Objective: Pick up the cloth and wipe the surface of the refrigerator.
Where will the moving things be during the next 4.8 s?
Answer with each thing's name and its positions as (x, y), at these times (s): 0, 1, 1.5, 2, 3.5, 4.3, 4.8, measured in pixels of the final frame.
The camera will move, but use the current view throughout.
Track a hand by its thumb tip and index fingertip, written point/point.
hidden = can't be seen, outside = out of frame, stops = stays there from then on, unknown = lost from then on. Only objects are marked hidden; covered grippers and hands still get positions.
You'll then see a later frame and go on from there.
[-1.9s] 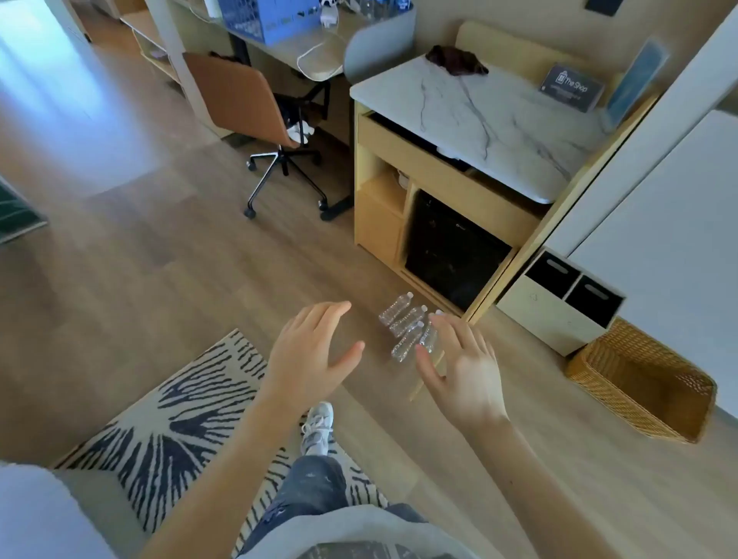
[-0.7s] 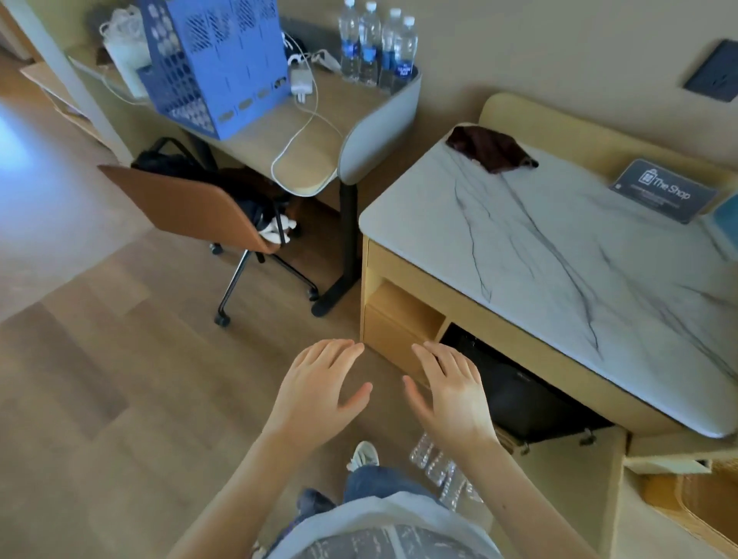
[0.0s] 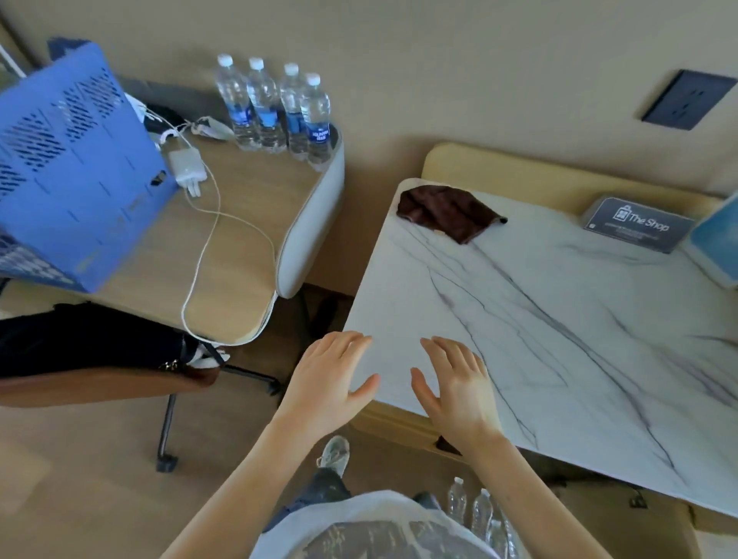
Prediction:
dark brown cloth: (450, 212) (450, 212) (440, 217) (439, 236) (360, 401) outside outside
left hand: (378, 372)/(370, 342) (427, 198)/(423, 185) (425, 201)/(420, 190) (423, 204)/(417, 200) (312, 362)/(329, 336) outside outside
right hand: (419, 368)/(426, 349) (459, 204)/(469, 187) (444, 198)/(446, 181) (443, 218)/(448, 203) (359, 383)/(383, 361) outside outside

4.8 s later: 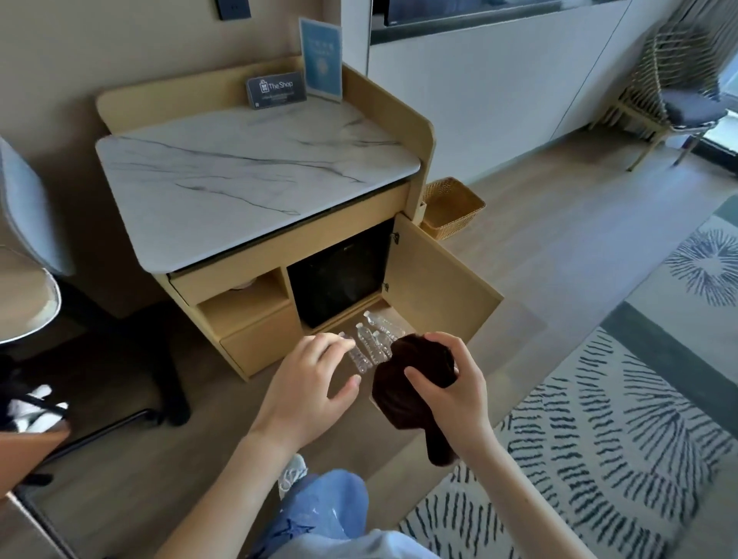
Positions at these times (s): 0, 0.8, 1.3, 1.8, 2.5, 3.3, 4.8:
dark brown cloth: (413, 388) (405, 246) (393, 236) (356, 293) (352, 298) (330, 279) (328, 282)
left hand: (355, 375)/(353, 347) (363, 262)/(355, 248) (360, 250)/(347, 242) (337, 300)/(329, 292) (329, 300)/(323, 288) (308, 287)/(307, 273) (306, 286)/(306, 272)
right hand: (409, 372)/(424, 342) (401, 248)/(406, 221) (388, 238)/(388, 217) (352, 292)/(352, 278) (345, 291)/(350, 276) (328, 267)/(340, 256) (323, 270)/(328, 262)

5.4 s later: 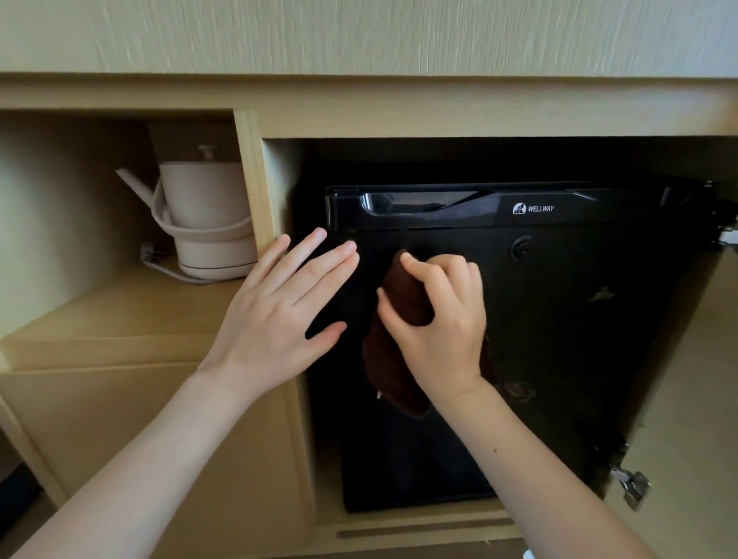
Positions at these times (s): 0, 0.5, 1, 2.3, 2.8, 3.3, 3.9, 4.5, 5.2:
dark brown cloth: (406, 334) (470, 327) (379, 347) (564, 336) (583, 325) (554, 314) (556, 322) (507, 336) (520, 308)
left hand: (339, 311)/(348, 246) (348, 308)/(357, 245) (329, 316)/(340, 253) (423, 314)/(439, 255) (458, 313)/(470, 252) (458, 311)/(469, 253) (457, 313)/(469, 254) (452, 315)/(469, 255) (443, 316)/(458, 256)
right hand: (389, 286)/(409, 260) (465, 275)/(493, 254) (363, 296)/(380, 268) (573, 284)/(599, 267) (593, 274)/(619, 255) (561, 260)/(591, 242) (581, 274)/(607, 270) (506, 285)/(536, 275) (533, 251)/(554, 243)

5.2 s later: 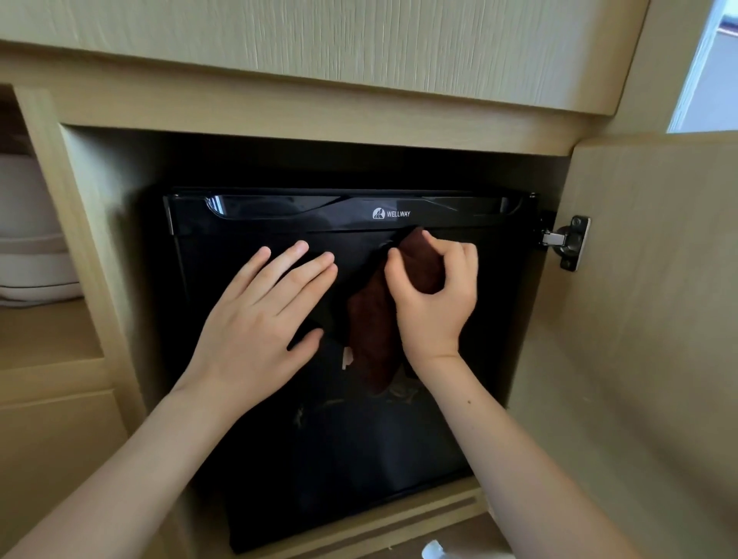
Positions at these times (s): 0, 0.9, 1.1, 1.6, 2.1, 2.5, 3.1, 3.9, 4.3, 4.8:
dark brown cloth: (390, 309) (460, 329) (457, 327) (431, 350) (411, 425) (398, 379) (383, 387) (389, 401) (401, 425) (417, 407)
left hand: (315, 322)/(326, 260) (316, 320)/(325, 261) (315, 319)/(326, 261) (309, 326)/(321, 268) (306, 330)/(317, 274) (305, 330)/(317, 279) (300, 344)/(311, 296) stops
right hand: (396, 253)/(416, 245) (494, 281)/(503, 290) (490, 273)/(504, 280) (447, 297)/(468, 299) (416, 379)/(440, 371) (406, 337)/(432, 330) (389, 344)/(417, 334) (394, 346)/(417, 342) (402, 379)/(429, 371) (421, 361)/(448, 352)

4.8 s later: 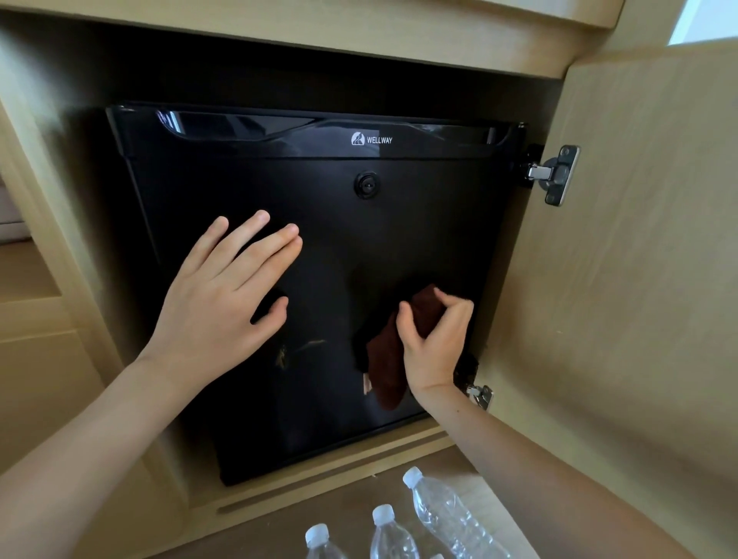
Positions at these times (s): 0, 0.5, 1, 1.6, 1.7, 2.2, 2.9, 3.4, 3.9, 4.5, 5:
dark brown cloth: (399, 346) (417, 348) (428, 346) (433, 340) (435, 326) (422, 349) (357, 304) (341, 301) (305, 313) (290, 317) (258, 316)
left hand: (279, 284)/(291, 233) (279, 284)/(291, 232) (281, 282)/(292, 232) (281, 284)/(293, 233) (281, 283)/(293, 233) (280, 283)/(292, 233) (257, 297)/(262, 250) (252, 303)/(260, 255) (231, 321)/(237, 273) (199, 322)/(209, 273) (196, 320)/(202, 270)
right hand: (404, 302)/(430, 293) (426, 304)/(449, 298) (444, 300)/(462, 299) (453, 290)/(470, 292) (457, 273)/(473, 277) (444, 299)/(461, 303) (371, 245)/(398, 245) (351, 240)/(380, 237) (300, 257)/(332, 247) (289, 258)/(320, 250) (266, 255)/(300, 250)

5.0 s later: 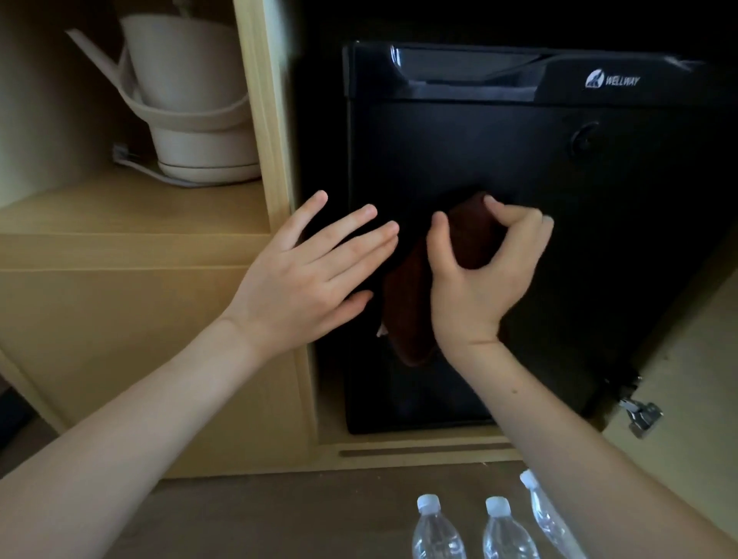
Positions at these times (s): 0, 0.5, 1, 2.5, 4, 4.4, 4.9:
dark brown cloth: (430, 279) (398, 337) (390, 358) (388, 409) (427, 390) (428, 389) (439, 387)
left hand: (367, 274)/(384, 224) (368, 275)/(385, 223) (366, 274)/(385, 222) (367, 272)/(376, 211) (411, 273)/(422, 204) (419, 278)/(438, 213) (418, 278)/(436, 214)
right hand: (451, 215)/(486, 213) (432, 286)/(460, 289) (408, 299)/(436, 298) (385, 358)/(413, 355) (473, 349)/(484, 363) (474, 353)/(483, 364) (504, 355)/(508, 365)

